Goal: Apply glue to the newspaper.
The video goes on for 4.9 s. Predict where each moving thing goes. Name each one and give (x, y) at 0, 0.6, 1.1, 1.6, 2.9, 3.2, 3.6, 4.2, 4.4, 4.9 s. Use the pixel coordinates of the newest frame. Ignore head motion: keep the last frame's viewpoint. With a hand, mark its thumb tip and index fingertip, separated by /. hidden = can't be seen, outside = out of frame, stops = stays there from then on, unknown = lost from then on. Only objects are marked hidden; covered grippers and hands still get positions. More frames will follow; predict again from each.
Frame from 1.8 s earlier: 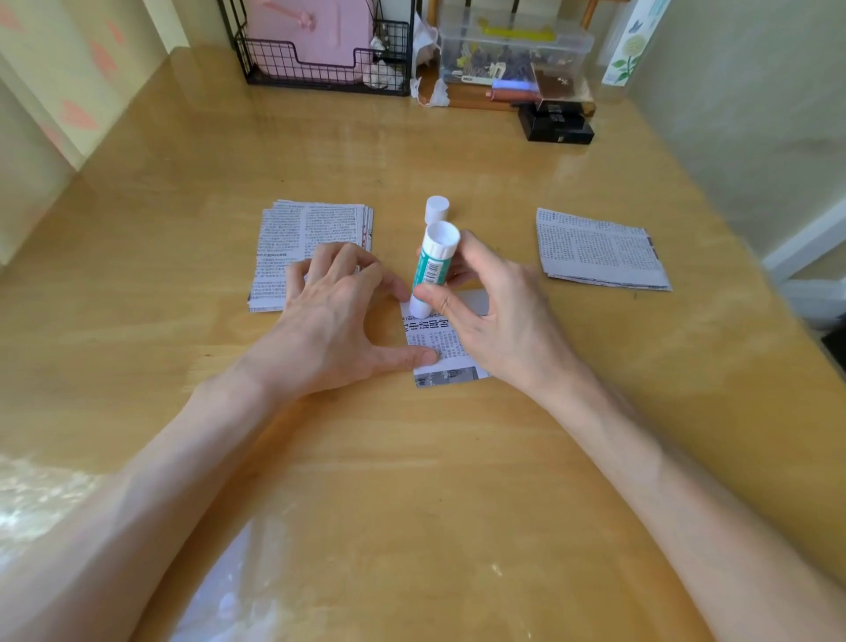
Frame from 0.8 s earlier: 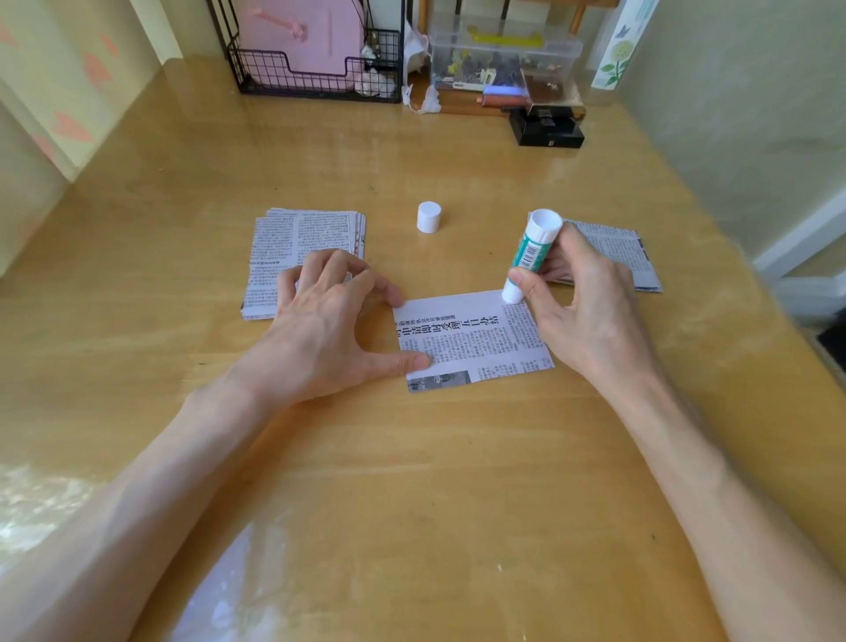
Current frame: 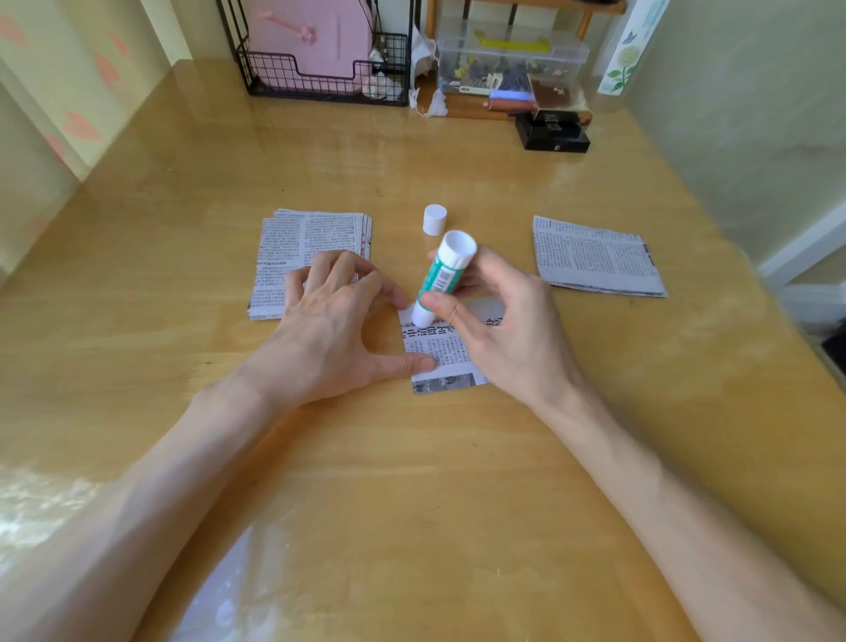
green and white glue stick: (443, 278) (470, 275) (528, 270) (576, 245) (457, 285) (504, 280) (543, 275) (468, 284) (441, 300) (494, 289)
right hand: (429, 292)/(441, 275) (453, 287)/(476, 274) (510, 283)/(526, 271) (559, 257)/(585, 260) (443, 297)/(462, 285) (487, 294)/(501, 279) (524, 289)/(536, 269) (456, 296)/(462, 277) (431, 313)/(438, 293) (479, 304)/(490, 288)

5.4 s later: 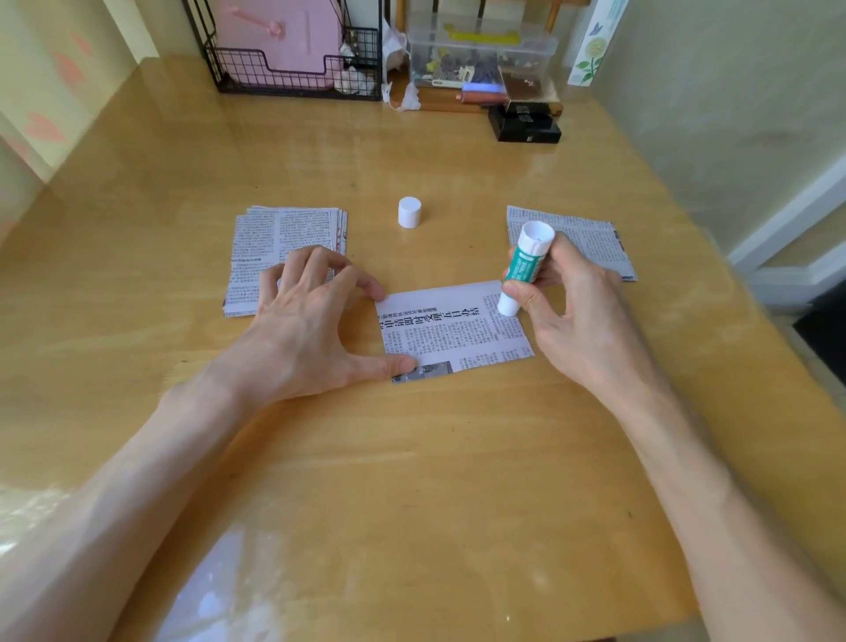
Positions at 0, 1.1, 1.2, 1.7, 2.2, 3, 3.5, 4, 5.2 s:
green and white glue stick: (524, 267) (450, 287) (465, 285) (526, 276) (514, 261) (430, 295) (502, 287) (538, 280) (411, 315)
right hand: (507, 283)/(520, 269) (437, 302)/(453, 287) (451, 300)/(464, 285) (510, 292)/(521, 276) (498, 273)/(504, 252) (417, 311)/(434, 296) (487, 304)/(497, 286) (521, 295)/(534, 282) (393, 327)/(413, 312)

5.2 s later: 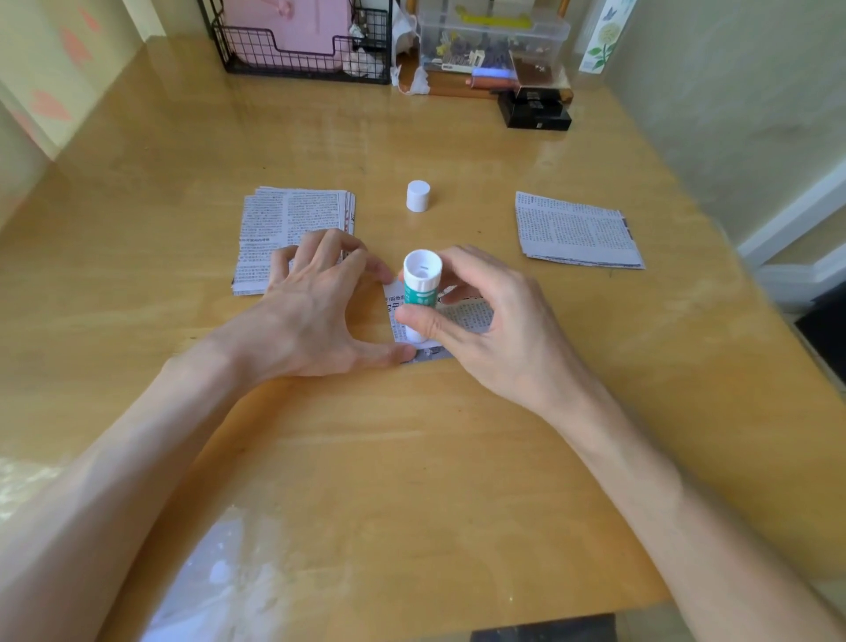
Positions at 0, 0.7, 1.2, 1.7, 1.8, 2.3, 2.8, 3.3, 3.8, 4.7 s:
green and white glue stick: (420, 295) (472, 288) (534, 279) (571, 266) (588, 243) (435, 277) (409, 298) (441, 280) (417, 292) (454, 262)
left hand: (417, 353)/(389, 279) (415, 353)/(391, 278) (415, 354)/(392, 281) (414, 354)/(393, 277) (414, 354)/(393, 277) (384, 288)/(387, 281) (402, 307)/(381, 280) (406, 303)/(387, 278) stops
right hand: (403, 307)/(422, 293) (459, 294)/(473, 286) (517, 285)/(530, 277) (560, 263)/(563, 255) (572, 244)/(575, 230) (422, 280)/(430, 274) (394, 303)/(408, 296) (432, 278)/(435, 271) (404, 297)/(408, 289) (447, 259)/(446, 247)

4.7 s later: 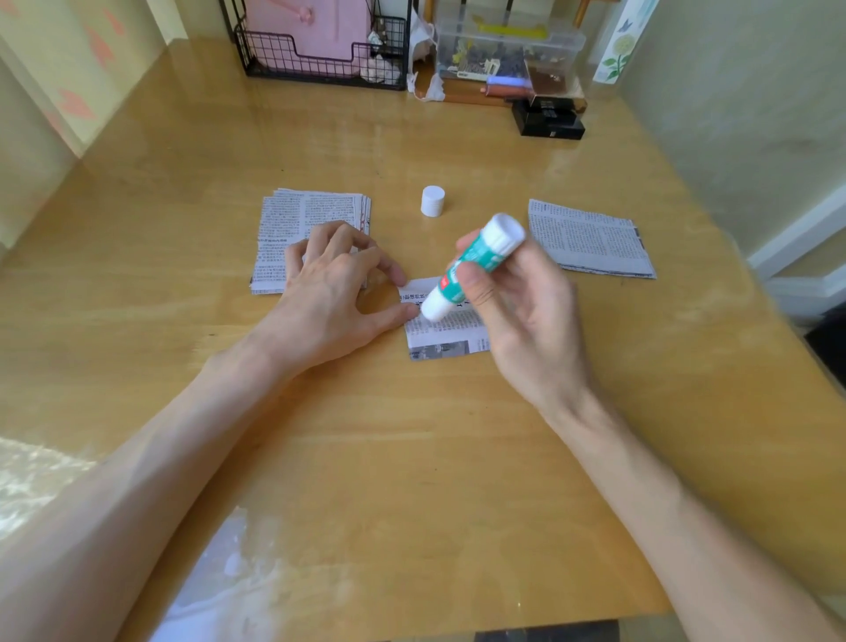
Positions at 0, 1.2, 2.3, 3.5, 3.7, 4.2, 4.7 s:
green and white glue stick: (471, 267) (456, 293) (515, 289) (442, 313) (449, 319) (512, 315) (558, 311)
left hand: (420, 304)/(403, 278) (411, 307)/(410, 283) (422, 355)/(424, 313) (425, 365)/(418, 319) (423, 367)/(436, 320) (419, 365)/(425, 316) (418, 365)/(425, 316)
right hand: (463, 264)/(463, 252) (446, 291)/(451, 285) (499, 290)/(515, 288) (442, 322)/(439, 304) (450, 323)/(456, 320) (515, 323)/(518, 317) (565, 324)/(563, 311)

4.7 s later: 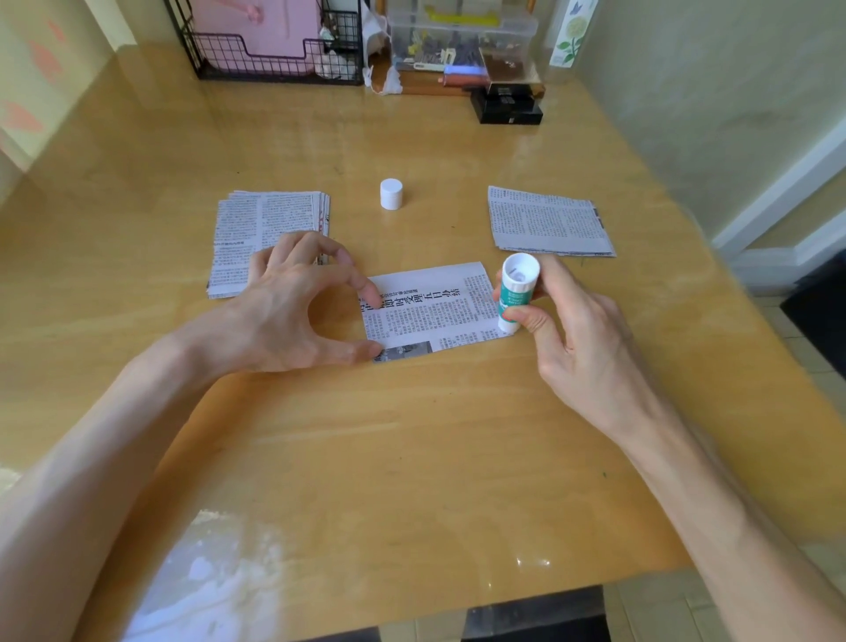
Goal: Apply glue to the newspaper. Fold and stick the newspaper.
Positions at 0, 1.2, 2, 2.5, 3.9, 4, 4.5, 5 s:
green and white glue stick: (514, 294) (391, 235) (420, 171) stops
newspaper piece with a headline along its short edge: (270, 236) (270, 236) (270, 236) (270, 236) (265, 221) (266, 223) (304, 180) (413, 247)
left hand: (377, 357)/(385, 308) (374, 236)/(378, 236) (328, 223)/(327, 196) (332, 230)/(328, 204) (240, 187)/(245, 155) (237, 187)/(238, 150) (240, 156)/(250, 140) (338, 227)/(335, 200)
right hand: (523, 306)/(519, 293) (399, 268)/(392, 246) (405, 196)/(417, 178) (409, 199)/(423, 178) (313, 262)/(316, 275) (321, 265)/(320, 280) (390, 203)/(390, 209) (467, 223)/(469, 228)

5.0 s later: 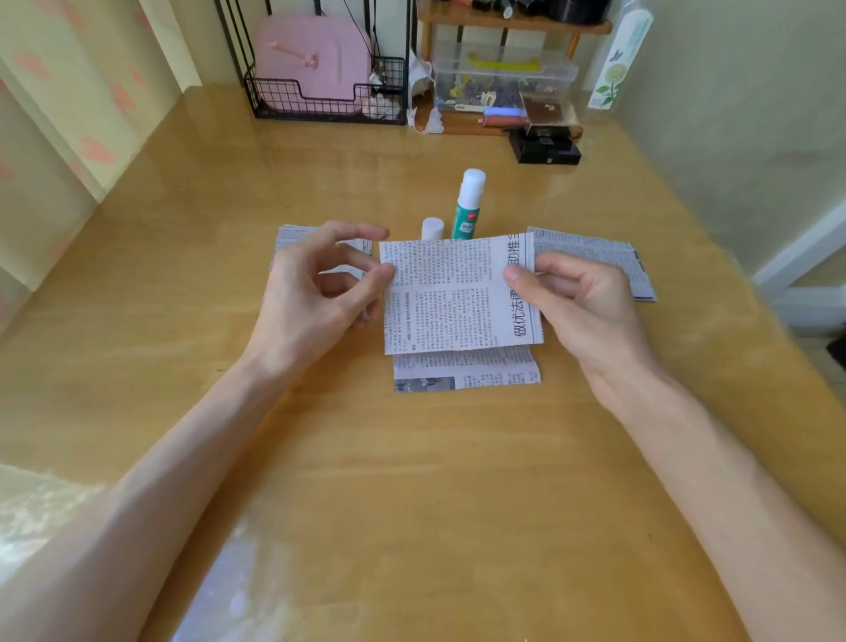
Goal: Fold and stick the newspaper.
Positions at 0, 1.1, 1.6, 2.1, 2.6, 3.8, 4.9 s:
newspaper piece with a headline along its short edge: (460, 294) (460, 338) (457, 337) (457, 341) (455, 342) (458, 346) (463, 345)
left hand: (386, 269)/(384, 243) (369, 268)/(382, 255) (377, 286)/(392, 273) (383, 295)/(395, 274) (428, 367)/(426, 329) (428, 383)/(427, 356) (428, 396)/(434, 349)
right hand: (511, 268)/(512, 273) (506, 309)/(510, 306) (503, 308)/(513, 309) (500, 307)/(515, 303) (498, 308)/(513, 301) (493, 326)/(517, 302) (442, 378)/(475, 274)

